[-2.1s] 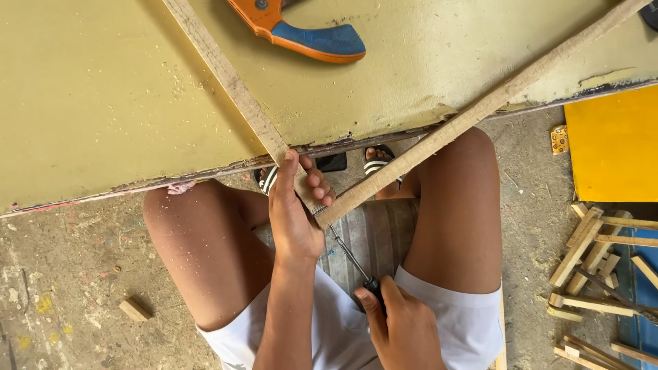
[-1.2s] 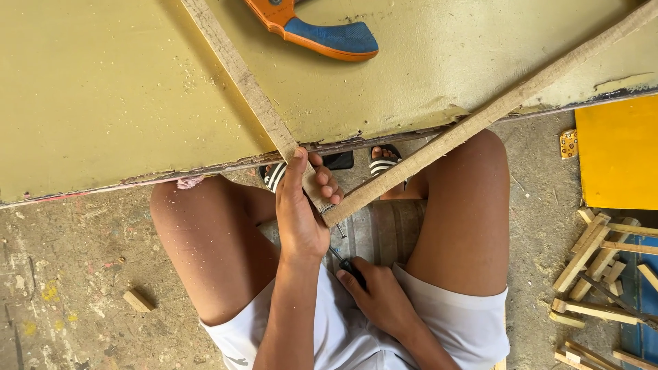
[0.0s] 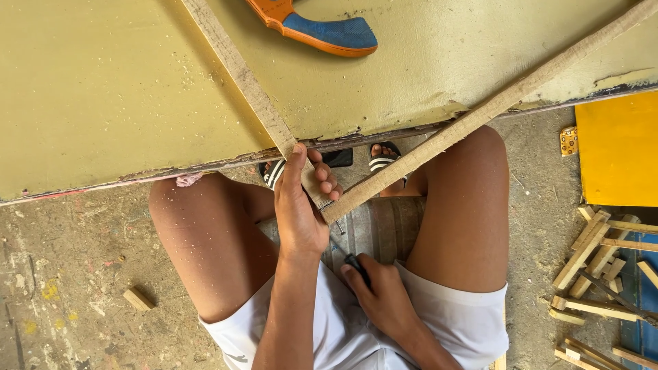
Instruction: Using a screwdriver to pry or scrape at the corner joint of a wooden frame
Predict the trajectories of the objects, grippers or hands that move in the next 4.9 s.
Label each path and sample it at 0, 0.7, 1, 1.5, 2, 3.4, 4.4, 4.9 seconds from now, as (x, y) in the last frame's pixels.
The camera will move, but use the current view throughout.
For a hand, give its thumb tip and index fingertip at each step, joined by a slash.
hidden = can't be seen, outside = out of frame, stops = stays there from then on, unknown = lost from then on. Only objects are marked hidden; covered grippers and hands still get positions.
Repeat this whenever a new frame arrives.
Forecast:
black-handled screwdriver: (351, 262) (371, 278) (370, 283) (373, 281) (370, 282) (370, 251) (360, 252) (359, 253)
left hand: (299, 147)/(315, 159) (300, 147)/(317, 159) (300, 147)/(318, 157) (300, 147)/(318, 160) (301, 148)/(316, 166) (330, 196)/(331, 208) (326, 193)/(321, 209) (324, 192)/(327, 192)
right hand: (345, 267)/(365, 285) (366, 290)/(387, 311) (367, 292)/(368, 315) (366, 291)/(387, 307) (372, 267)/(384, 309) (358, 255)/(369, 271) (349, 256)/(358, 271) (348, 258)/(358, 272)

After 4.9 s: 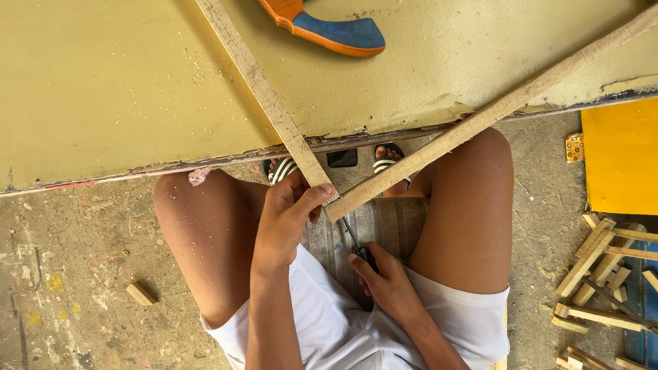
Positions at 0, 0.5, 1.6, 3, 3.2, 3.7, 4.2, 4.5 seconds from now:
black-handled screwdriver: (361, 251) (360, 252) (355, 253) (349, 256) stops
left hand: (328, 188)/(331, 188) (191, 175)/(218, 170) (204, 181)/(217, 199) (211, 180)/(220, 194) (211, 180)/(219, 194) (216, 188)/(222, 193) stops
right hand: (350, 256)/(359, 270) (350, 257)/(359, 270) (345, 260)/(353, 272) (340, 262)/(343, 269) stops

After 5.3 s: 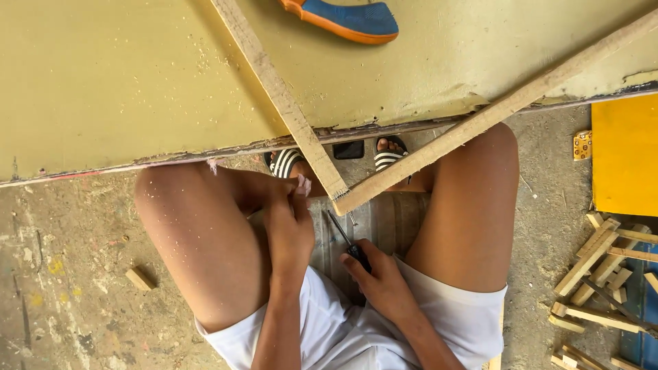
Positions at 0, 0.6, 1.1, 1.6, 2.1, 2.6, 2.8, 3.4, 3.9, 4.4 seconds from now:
black-handled screwdriver: (352, 248) (386, 246) (376, 258) (388, 272) (378, 275) (371, 278) (372, 280) (366, 277) (368, 269) (367, 268)
wooden frame: (349, 202) (348, 201) (348, 201) (348, 199) (351, 197) (346, 196) (335, 193) stops
left hand: (298, 187)/(302, 191) (311, 183)/(344, 186) (329, 191)/(331, 217) (338, 191)/(338, 200) (339, 192)/(340, 202) (332, 192)/(325, 212) (348, 217)/(372, 226) (363, 233)/(372, 255) (352, 233)/(378, 237) (354, 233)/(369, 249)
right hand: (343, 257)/(346, 260) (381, 249)/(374, 264) (370, 259)/(369, 277) (378, 282)/(390, 274) (394, 255)/(380, 299) (382, 260)/(379, 298) (379, 289)/(367, 295) (374, 280)/(372, 319) (368, 287)/(369, 303) (375, 285)/(377, 310)

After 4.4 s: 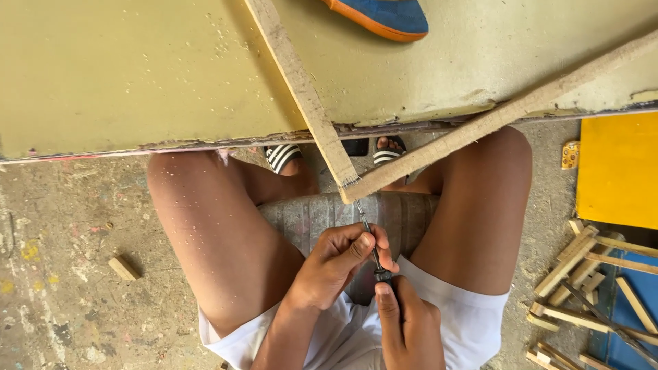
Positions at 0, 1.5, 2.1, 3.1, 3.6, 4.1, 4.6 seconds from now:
left hand: (373, 236)/(386, 252) (382, 240)/(382, 254) (385, 236)/(365, 253) (359, 223)/(380, 227) (365, 224)/(372, 231) (368, 225)/(367, 230) (370, 228)/(366, 224)
right hand: (387, 288)/(386, 313) (379, 291)/(380, 305) (397, 279)/(383, 312) (384, 297)/(389, 292) (390, 294)/(368, 292) (387, 291)/(372, 291) (387, 293)/(381, 284)

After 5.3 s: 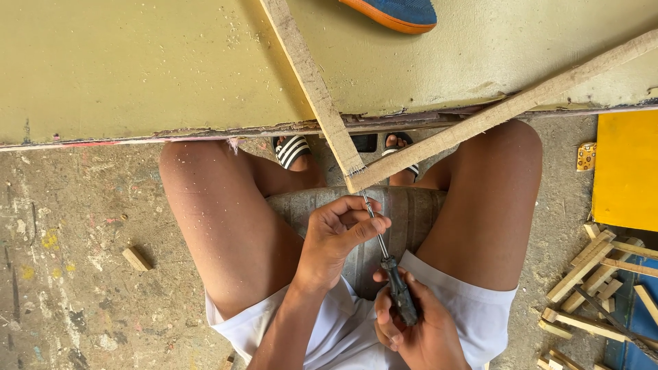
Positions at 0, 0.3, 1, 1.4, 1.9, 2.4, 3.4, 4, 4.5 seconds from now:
left hand: (382, 223)/(375, 218) (381, 237)/(394, 238) (392, 239)/(381, 245) (393, 249)/(401, 250) (402, 252)/(402, 246) (401, 252)/(401, 255) (399, 276)/(415, 243) (403, 267)/(398, 255) (306, 173)/(321, 167)
right hand: (411, 273)/(375, 281) (405, 286)/(392, 277) (408, 309)/(395, 305) (426, 293)/(392, 323) (444, 298)/(397, 329) (435, 302)/(387, 324) (415, 291)/(407, 323) (403, 304)/(397, 303) (398, 289)/(396, 278)

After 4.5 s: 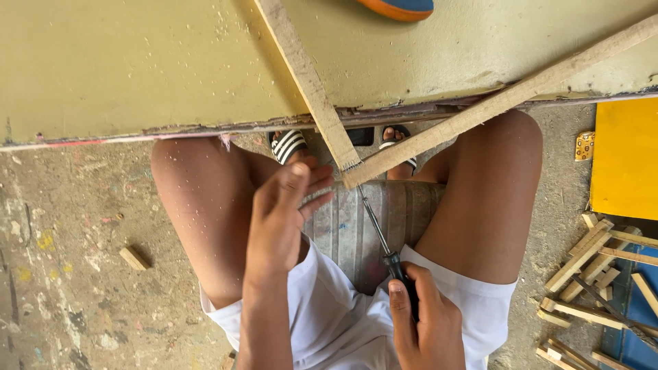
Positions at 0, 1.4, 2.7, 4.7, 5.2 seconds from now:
black-handled screwdriver: (392, 261) (382, 253) (419, 283) (410, 271) (410, 278)
wooden frame: (358, 176) (362, 172) (387, 206) (392, 197) (394, 197)
left hand: (302, 171)/(317, 164) (313, 119)/(354, 143) (356, 152)/(376, 162) (326, 107)/(360, 134) (332, 111)/(362, 133)
right hand: (397, 286)/(395, 275) (387, 251)/(369, 269) (411, 289)/(418, 287) (396, 240)/(427, 293) (402, 272)/(401, 288)

